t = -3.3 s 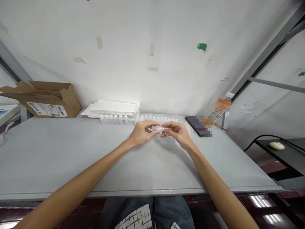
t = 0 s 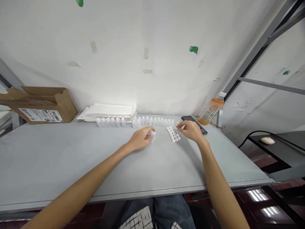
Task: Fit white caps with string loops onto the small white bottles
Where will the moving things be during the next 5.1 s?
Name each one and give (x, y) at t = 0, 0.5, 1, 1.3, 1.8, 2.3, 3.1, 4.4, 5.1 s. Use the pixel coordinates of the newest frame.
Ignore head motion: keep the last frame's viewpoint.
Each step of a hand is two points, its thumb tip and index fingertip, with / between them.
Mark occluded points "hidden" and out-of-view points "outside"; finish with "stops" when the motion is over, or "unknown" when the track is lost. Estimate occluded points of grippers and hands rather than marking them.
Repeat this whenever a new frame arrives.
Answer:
small white cap: hidden (178, 134) (170, 124) (159, 132) (158, 133) (157, 133) (156, 134) (156, 136) (155, 134)
thin white string loop: (154, 137) (156, 139) (155, 129) (155, 130) (154, 128) (151, 128) (150, 128) stops
left hand: (151, 136)/(155, 133) (154, 136)/(156, 134) (157, 131)/(158, 135) (157, 133)/(156, 136) (158, 133)/(157, 132) (156, 129)/(154, 133) (155, 131)/(152, 134) stops
right hand: (180, 129)/(177, 129) (179, 133)/(178, 135) (173, 122)/(171, 125) (161, 130)/(160, 133) (158, 134)/(155, 133) (157, 133)/(156, 136) (155, 135)/(157, 139) (155, 136)/(156, 138) (156, 132)/(155, 137)

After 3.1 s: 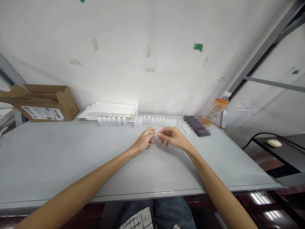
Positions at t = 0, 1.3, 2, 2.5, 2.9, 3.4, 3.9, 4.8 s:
small white plastic bottle: (152, 135) (152, 139) (151, 137) (152, 137) (152, 136) (151, 133) (151, 131) (147, 126)
small white cap: (158, 134) (157, 137) (156, 134) (156, 135) (157, 134) (156, 130) (156, 129) (151, 124)
thin white string loop: (152, 128) (151, 130) (149, 129) (150, 129) (151, 129) (154, 128) (157, 133) (157, 126)
left hand: (157, 131)/(154, 135) (157, 132)/(153, 135) (155, 130)/(152, 133) (156, 130)/(153, 134) (155, 130)/(152, 134) (157, 131)/(156, 131) (156, 130)/(157, 126) (153, 127)/(151, 125)
right hand: (156, 136)/(158, 139) (156, 136)/(158, 139) (158, 133)/(156, 137) (156, 132)/(162, 140) (158, 133)/(159, 139) (160, 130)/(159, 133) (164, 126)/(162, 129) (160, 130)/(160, 131)

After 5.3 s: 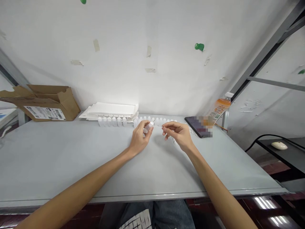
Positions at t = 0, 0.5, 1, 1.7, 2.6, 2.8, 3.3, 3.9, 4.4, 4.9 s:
small white plastic bottle: (148, 127) (149, 128) (150, 132) (151, 135) (151, 138) (151, 139) (150, 142) (149, 136) (146, 127) (102, 129)
small white cap: (152, 124) (153, 126) (154, 129) (156, 132) (155, 136) (155, 138) (154, 141) (154, 134) (151, 124) (105, 126)
thin white string loop: (158, 126) (158, 126) (159, 128) (159, 132) (157, 138) (157, 140) (156, 144) (156, 137) (154, 126) hidden
left hand: (152, 128)/(151, 125) (153, 130)/(152, 126) (153, 133)/(154, 131) (154, 135)/(156, 135) (151, 139)/(153, 140) (151, 140)/(151, 141) (151, 141)/(150, 144) (150, 134)/(151, 140) (148, 126)/(153, 123) (109, 130)/(107, 125)
right hand: (163, 129)/(163, 128) (164, 126)/(164, 128) (165, 128)/(164, 127) (162, 130)/(161, 129) (158, 136)/(158, 136) (158, 137)/(158, 137) (157, 141)/(156, 140) (157, 135)/(155, 131) (164, 129)/(161, 127) (168, 126)/(165, 126)

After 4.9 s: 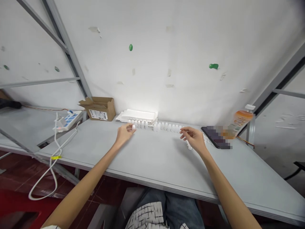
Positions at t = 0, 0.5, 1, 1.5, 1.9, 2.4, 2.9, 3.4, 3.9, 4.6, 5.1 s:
small white plastic bottle: (132, 128) (122, 125) (124, 124) (127, 122) stops
small white plastic bottle: (159, 127) (159, 127) (159, 127) (159, 127) (157, 126) (158, 128) (162, 134) (164, 136) (167, 137) (168, 138) (170, 140)
small white cap: (134, 127) (123, 122) (125, 121) stops
thin white string loop: hidden hidden hidden hidden hidden hidden hidden (201, 136) (200, 127) (177, 134) (176, 135)
left hand: (136, 129)/(135, 126) (126, 127)/(123, 126) (128, 127)/(126, 123) (127, 126)/(125, 122) (159, 128)/(159, 123) (159, 128)/(159, 128) (164, 134)/(165, 135) (167, 136)/(167, 138) (170, 140)/(170, 138) (172, 139)/(169, 141) (173, 142)/(173, 141)
right hand: (183, 131)/(181, 131) (183, 132)/(180, 132) (184, 132)/(181, 133) (186, 132)/(182, 132) (196, 130)/(192, 129) (202, 128)/(199, 128) unknown

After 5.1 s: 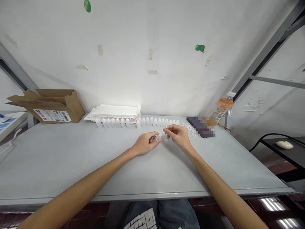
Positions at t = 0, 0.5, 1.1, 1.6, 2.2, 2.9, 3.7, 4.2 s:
left hand: (161, 140)/(160, 139) (161, 141)/(160, 140) (159, 135)/(159, 141) (160, 136)/(163, 138) (159, 137)/(160, 131) (157, 137)/(161, 134) (158, 132)/(160, 133) (159, 136)/(161, 134)
right hand: (164, 129)/(165, 132) (163, 129)/(165, 133) (161, 133)/(161, 134) (161, 134)/(160, 134) (161, 135)/(160, 136) (160, 136)/(159, 136) (161, 134)/(161, 133) (160, 135)/(161, 135)

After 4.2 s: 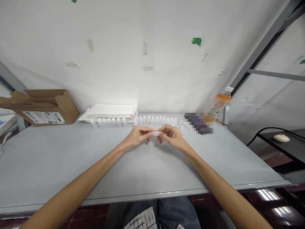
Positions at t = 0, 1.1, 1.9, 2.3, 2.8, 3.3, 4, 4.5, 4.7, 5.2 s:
small white plastic bottle: (154, 134) (154, 131) (153, 132) (153, 134) (152, 134) (154, 131) (155, 131) (148, 132) (146, 133) (143, 133)
thin white string loop: (159, 134) (158, 133) (159, 133) (158, 134) (158, 133) (160, 129) (162, 126) (158, 124) (155, 124) (147, 125)
left hand: (156, 134)/(159, 132) (156, 131)/(158, 130) (156, 135)/(158, 131) (155, 135)/(158, 132) (150, 134)/(159, 135) (155, 134)/(158, 127) (154, 130)/(156, 128) (150, 127)/(150, 127) (150, 125)/(149, 129) (147, 127)/(145, 129)
right hand: (157, 133)/(158, 134) (159, 130)/(159, 129) (157, 133)/(156, 133) (157, 133)/(156, 133) (159, 133)/(158, 131) (162, 128)/(159, 129) (165, 123)/(161, 126) (179, 120)/(178, 124) (183, 127)/(183, 130) (184, 135)/(182, 137)

